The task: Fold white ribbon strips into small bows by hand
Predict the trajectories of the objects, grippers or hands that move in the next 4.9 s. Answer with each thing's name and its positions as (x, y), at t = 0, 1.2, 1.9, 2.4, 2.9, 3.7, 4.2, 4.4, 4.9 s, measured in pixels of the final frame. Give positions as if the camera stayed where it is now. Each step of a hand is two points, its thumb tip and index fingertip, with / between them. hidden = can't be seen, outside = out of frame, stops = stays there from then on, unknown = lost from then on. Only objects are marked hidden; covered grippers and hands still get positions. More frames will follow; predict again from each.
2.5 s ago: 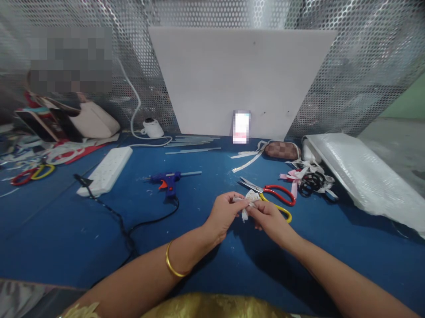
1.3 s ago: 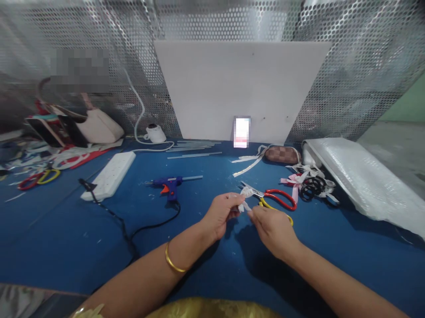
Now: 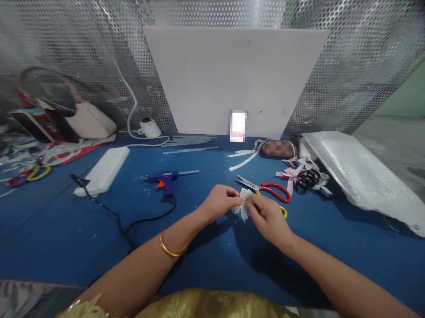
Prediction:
white ribbon bow: (243, 201) (242, 203) (244, 203) (247, 207) (250, 199) (253, 204) (253, 199) (253, 198) (248, 200)
left hand: (243, 202)/(244, 204) (248, 195)/(243, 204) (248, 193)/(246, 202) (252, 202)/(247, 204) (247, 194)/(245, 199) (251, 200)/(248, 203) (248, 194)/(244, 197) stops
right hand: (249, 204)/(255, 215) (241, 212)/(245, 220) (243, 203)/(249, 220) (251, 198)/(252, 201) (265, 187)/(256, 192) (252, 197)/(253, 199) (256, 194)/(256, 195) (255, 193)/(256, 194) (261, 186)/(257, 194)

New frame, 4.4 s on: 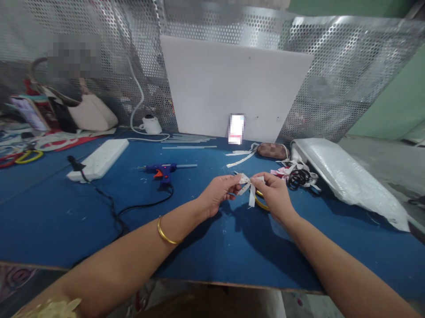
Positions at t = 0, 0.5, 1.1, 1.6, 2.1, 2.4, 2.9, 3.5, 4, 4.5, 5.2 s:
white ribbon bow: (249, 185) (244, 186) (244, 188) (243, 187) (243, 185) (240, 190) (245, 189) (245, 189) (245, 192) (244, 185) (245, 192)
left hand: (244, 178)/(244, 185) (244, 178)/(240, 185) (245, 181)/(245, 187) (246, 181)/(243, 188) (245, 182)/(244, 185) (245, 187)/(239, 191) (245, 178)/(244, 190) (246, 182)/(241, 191) (246, 186)/(241, 192) (242, 177)/(240, 184) (244, 182)/(245, 185)
right hand: (251, 179)/(251, 182) (256, 172)/(252, 182) (249, 181)/(250, 186) (248, 180)/(249, 186) (238, 191)/(240, 201) (238, 196)/(245, 205) (249, 180)/(251, 185) (246, 184)/(248, 189) (246, 189)/(246, 192) (252, 178)/(250, 184) (245, 185)/(245, 188)

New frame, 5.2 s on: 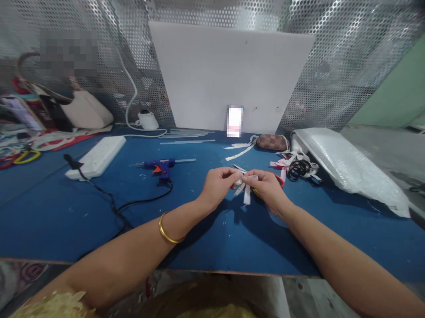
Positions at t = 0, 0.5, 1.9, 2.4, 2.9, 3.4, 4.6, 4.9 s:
white ribbon bow: (244, 184) (243, 184) (240, 183) (241, 180) (240, 176) (243, 179) stops
left hand: (242, 174)/(243, 178) (240, 175)/(240, 179) (246, 177)/(243, 184) (245, 173)/(244, 182) (240, 169)/(240, 174) (243, 177)/(241, 179) (241, 183)/(238, 185) (243, 178)/(238, 183)
right hand: (243, 177)/(243, 181) (243, 182)/(244, 186) (245, 175)/(246, 178) (249, 172)/(248, 176) (240, 181)/(241, 187) (238, 184)/(242, 193) (240, 191)/(239, 196) (240, 183)/(246, 195)

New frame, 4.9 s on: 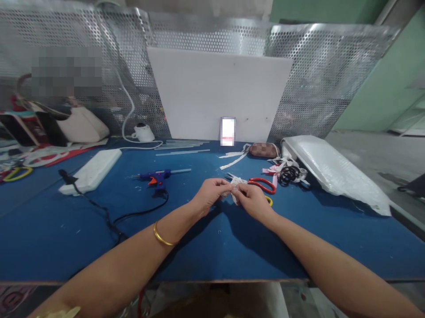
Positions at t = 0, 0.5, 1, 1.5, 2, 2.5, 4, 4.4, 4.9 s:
left hand: (236, 186)/(232, 190) (237, 186)/(237, 186) (233, 185)/(233, 190) (233, 175)/(233, 185) (235, 184)/(233, 188) (238, 182)/(234, 194) (233, 178)/(234, 189) (230, 178)/(231, 182) (235, 180)/(236, 188)
right hand: (233, 190)/(239, 201) (236, 183)/(239, 191) (233, 187)/(237, 193) (237, 184)/(238, 190) (237, 183)/(237, 189) (235, 186)/(238, 193) (236, 184)/(234, 186) (239, 179)/(235, 188) (231, 188)/(233, 199)

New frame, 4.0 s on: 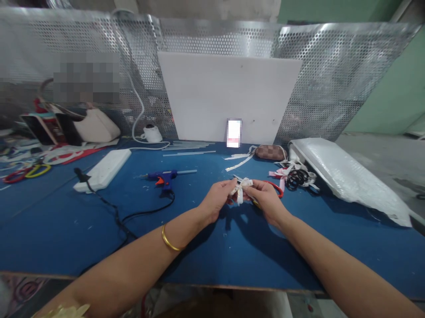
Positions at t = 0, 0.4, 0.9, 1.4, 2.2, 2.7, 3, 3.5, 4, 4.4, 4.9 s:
left hand: (240, 180)/(240, 192) (237, 181)/(237, 185) (242, 183)/(243, 191) (242, 190)/(239, 194) (240, 180)/(240, 191) (241, 189)/(239, 194) (240, 191)/(237, 193) (239, 197)/(239, 199) stops
right hand: (243, 187)/(241, 189) (246, 182)/(242, 191) (238, 191)/(240, 203) (242, 202)/(238, 202) (241, 193)/(244, 204) (240, 195)/(243, 204) (241, 200)/(240, 202) (234, 201)/(240, 204) stops

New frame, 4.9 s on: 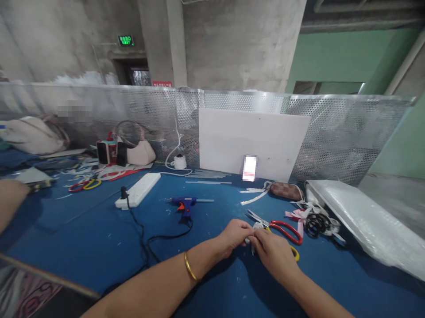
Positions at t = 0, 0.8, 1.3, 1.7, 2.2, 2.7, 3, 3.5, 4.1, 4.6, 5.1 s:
left hand: (256, 234)/(256, 238) (257, 234)/(256, 237) (255, 234)/(257, 238) (256, 234)/(256, 238) (256, 234)/(256, 238) (256, 233)/(256, 239) (256, 234)/(256, 238) (257, 234)/(257, 239) (257, 234)/(257, 239) (256, 234)/(257, 238) (257, 227)/(255, 229)
right hand: (254, 238)/(255, 244) (255, 238)/(256, 244) (256, 237)/(256, 243) (255, 238)/(257, 245) (255, 237)/(256, 244) (255, 237)/(256, 244) (254, 237)/(256, 245) (254, 237)/(255, 244) (255, 237)/(256, 243) (255, 238)/(256, 244) (259, 229)/(261, 244)

